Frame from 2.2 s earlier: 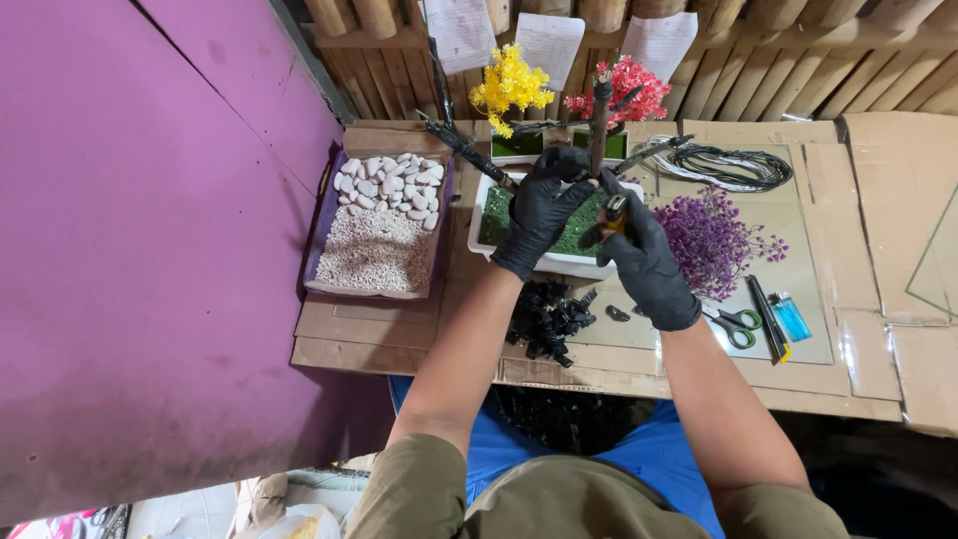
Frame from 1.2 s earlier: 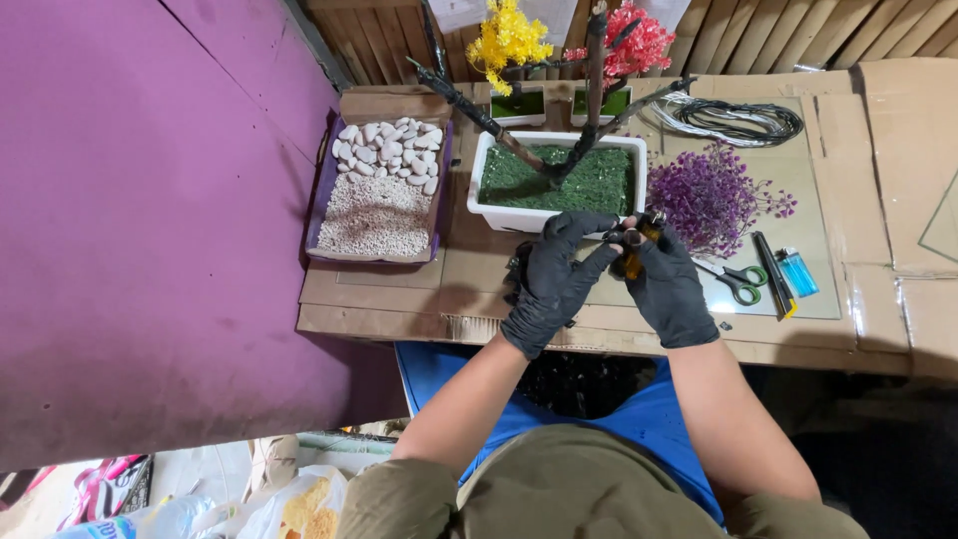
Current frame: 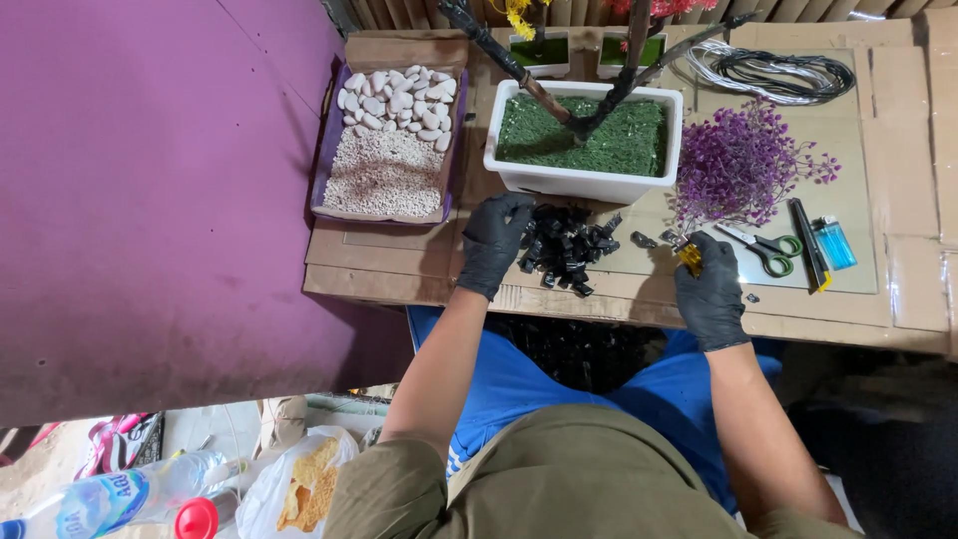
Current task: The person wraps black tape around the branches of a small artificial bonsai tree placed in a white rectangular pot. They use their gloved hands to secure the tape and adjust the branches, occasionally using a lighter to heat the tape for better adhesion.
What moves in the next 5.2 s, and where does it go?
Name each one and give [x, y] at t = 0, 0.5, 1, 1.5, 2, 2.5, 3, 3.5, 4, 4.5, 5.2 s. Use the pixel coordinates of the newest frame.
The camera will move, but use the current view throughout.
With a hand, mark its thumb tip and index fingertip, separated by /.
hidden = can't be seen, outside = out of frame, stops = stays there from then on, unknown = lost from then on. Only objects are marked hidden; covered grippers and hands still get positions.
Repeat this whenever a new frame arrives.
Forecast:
left hand: [531, 206]/[532, 197] [510, 198]/[510, 192] [493, 139]/[491, 150] [494, 146]/[487, 152] [496, 153]/[489, 159] [495, 154]/[490, 163] [491, 153]/[487, 146] [502, 153]/[483, 135] [495, 148]/[474, 128] [503, 150]/[481, 137] [496, 153]/[483, 138]
right hand: [684, 265]/[695, 235] [685, 268]/[692, 240] [675, 164]/[689, 150] [667, 152]/[680, 129] [667, 151]/[678, 128] [669, 151]/[681, 128] [669, 154]/[679, 122] [603, 88]/[627, 66] [595, 88]/[612, 77] [606, 86]/[609, 78] [594, 111]/[595, 86]

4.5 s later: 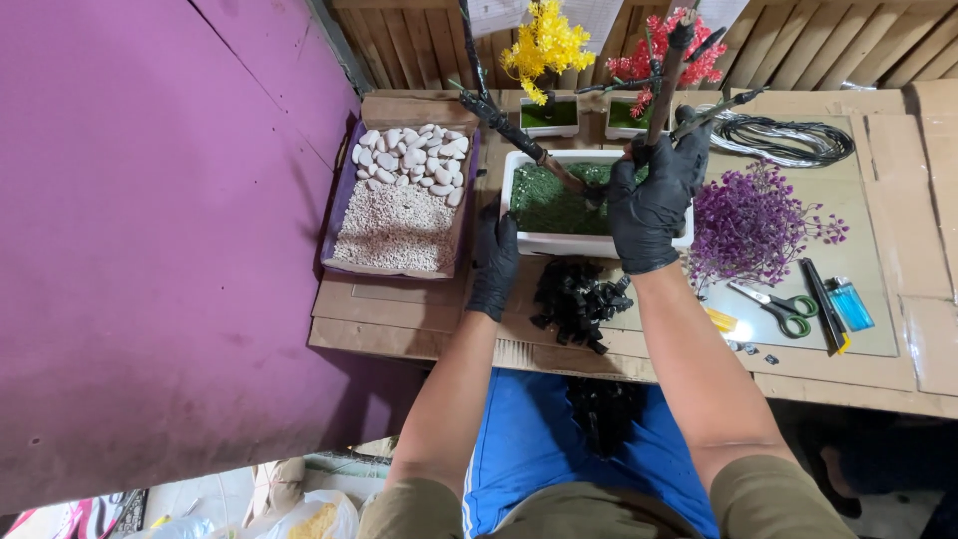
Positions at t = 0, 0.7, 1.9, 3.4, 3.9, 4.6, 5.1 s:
yellow lighter: [717, 319] hidden [708, 308] [622, 119] [622, 107] stops
right hand: [629, 156]/[633, 149] [618, 179]/[620, 156] [704, 316]/[718, 296] [609, 135]/[626, 124] [610, 140]/[619, 117] [614, 130]/[629, 115] [610, 135]/[631, 112]

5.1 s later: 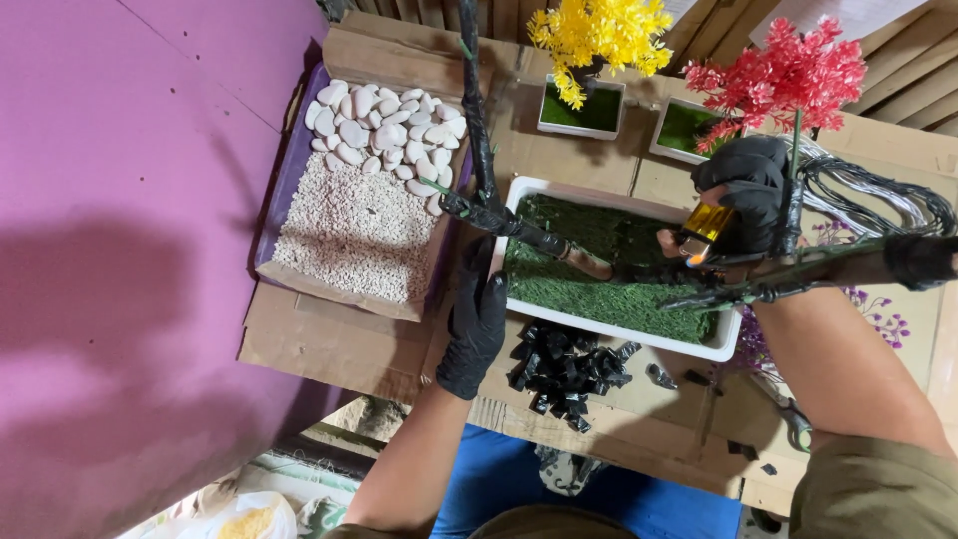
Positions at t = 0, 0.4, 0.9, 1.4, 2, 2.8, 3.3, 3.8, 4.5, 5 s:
yellow lighter: [704, 226] [694, 231] [726, 173] [704, 181] [735, 333] [766, 487] [760, 500] [728, 474] [692, 442] [691, 438]
left hand: [513, 270]/[491, 253] [521, 269]/[491, 244] [681, 363]/[668, 286] [720, 352]/[717, 285] [718, 368]/[714, 296] [738, 242]/[717, 226] [620, 416]/[631, 404] [482, 376]/[475, 358] [501, 359]/[480, 333] [515, 376]/[486, 327]
right hand: [656, 204]/[699, 190] [650, 210]/[704, 189] [727, 158]/[726, 146] [696, 167]/[709, 145] [750, 177]/[784, 152] [758, 454]/[783, 452] [745, 466]/[767, 462] [718, 450]/[743, 444] [684, 432]/[701, 418] [691, 434]/[699, 420]

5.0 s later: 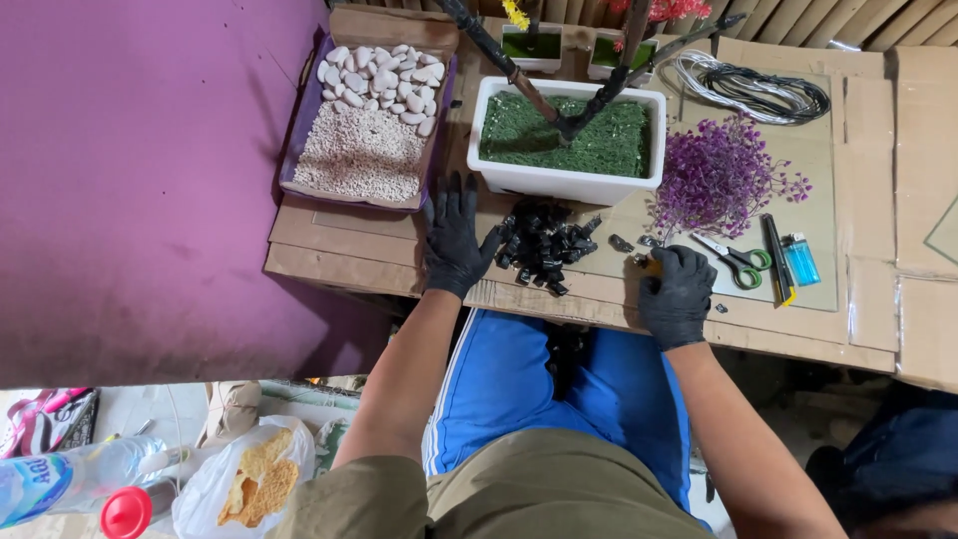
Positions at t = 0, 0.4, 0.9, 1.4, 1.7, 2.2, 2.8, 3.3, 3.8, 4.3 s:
yellow lighter: [648, 264] [651, 267] [652, 236] stops
right hand: [652, 276]/[654, 255] [649, 271]/[657, 251] [646, 256]/[678, 218] [639, 249]/[670, 213] [630, 251]/[654, 214] [633, 254]/[658, 212] [642, 253]/[665, 218] [631, 258]/[658, 224] [640, 259]/[660, 234] [640, 259]/[659, 235]

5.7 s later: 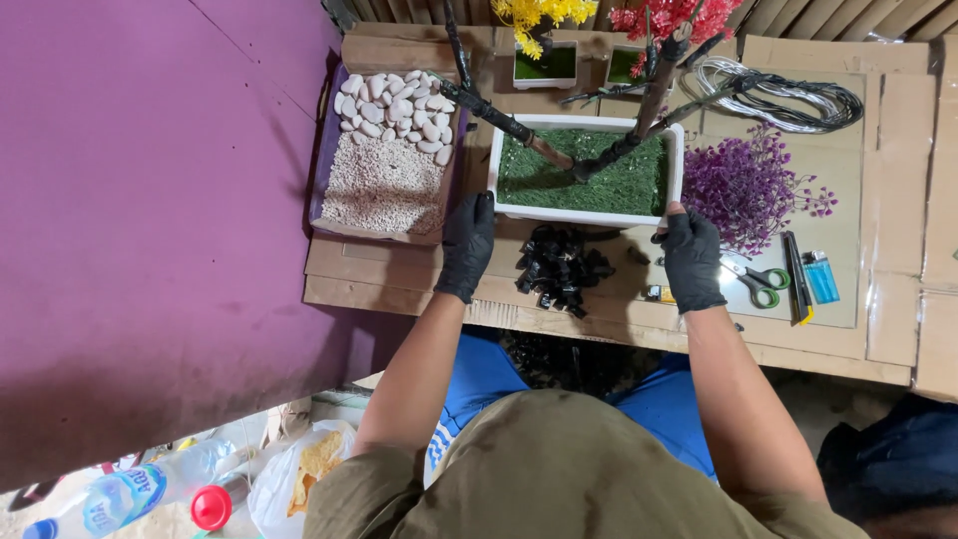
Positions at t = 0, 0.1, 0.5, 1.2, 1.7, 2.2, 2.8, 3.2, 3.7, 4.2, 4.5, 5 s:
strip of black tape: hidden hidden hidden hidden hidden hidden hidden hidden hidden [549, 237] [568, 234] [572, 249]
left hand: [498, 199]/[485, 192] [499, 198]/[486, 190] [496, 196]/[487, 194] [493, 196]/[491, 205] [480, 198]/[483, 196] [492, 203]/[482, 191] [538, 241]/[530, 241] [539, 235]/[529, 234] [547, 237]/[536, 234] [551, 232]/[547, 228] [568, 235]/[568, 232] [551, 227]/[550, 224]
right hand: [671, 200]/[658, 228] [669, 201]/[655, 228] [666, 205]/[651, 234] [666, 267]/[681, 257] [646, 281]/[678, 260] [648, 278]/[685, 254] [650, 277]/[684, 254] [651, 278]/[679, 257] [658, 282]/[674, 265] [653, 282]/[677, 263] [593, 280]/[617, 233] [607, 274]/[607, 275]

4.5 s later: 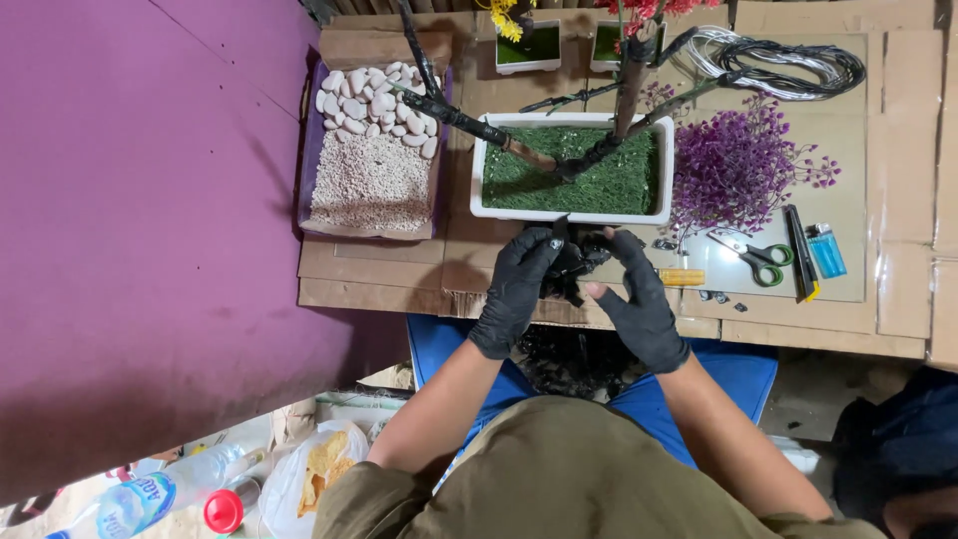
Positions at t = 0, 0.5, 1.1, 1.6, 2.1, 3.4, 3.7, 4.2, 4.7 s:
strip of black tape: [560, 234] [564, 250] [584, 253] [598, 235] [619, 273] [606, 252] [629, 254] [620, 258] [621, 268]
left hand: [560, 236]/[560, 231] [541, 228]/[540, 225] [528, 218]/[520, 215] [503, 221]/[497, 220] [584, 255]/[616, 216] [610, 243]/[611, 248] [619, 251]/[627, 238] [618, 263]/[616, 253] [619, 279]/[619, 274]
right hand: [588, 281]/[610, 231] [601, 274]/[602, 275] [637, 276]/[633, 275] [686, 244]/[697, 233] [646, 250]/[638, 250] [747, 186]/[759, 155] [633, 223]/[605, 195] [614, 274]/[615, 240] [626, 269]/[616, 259]

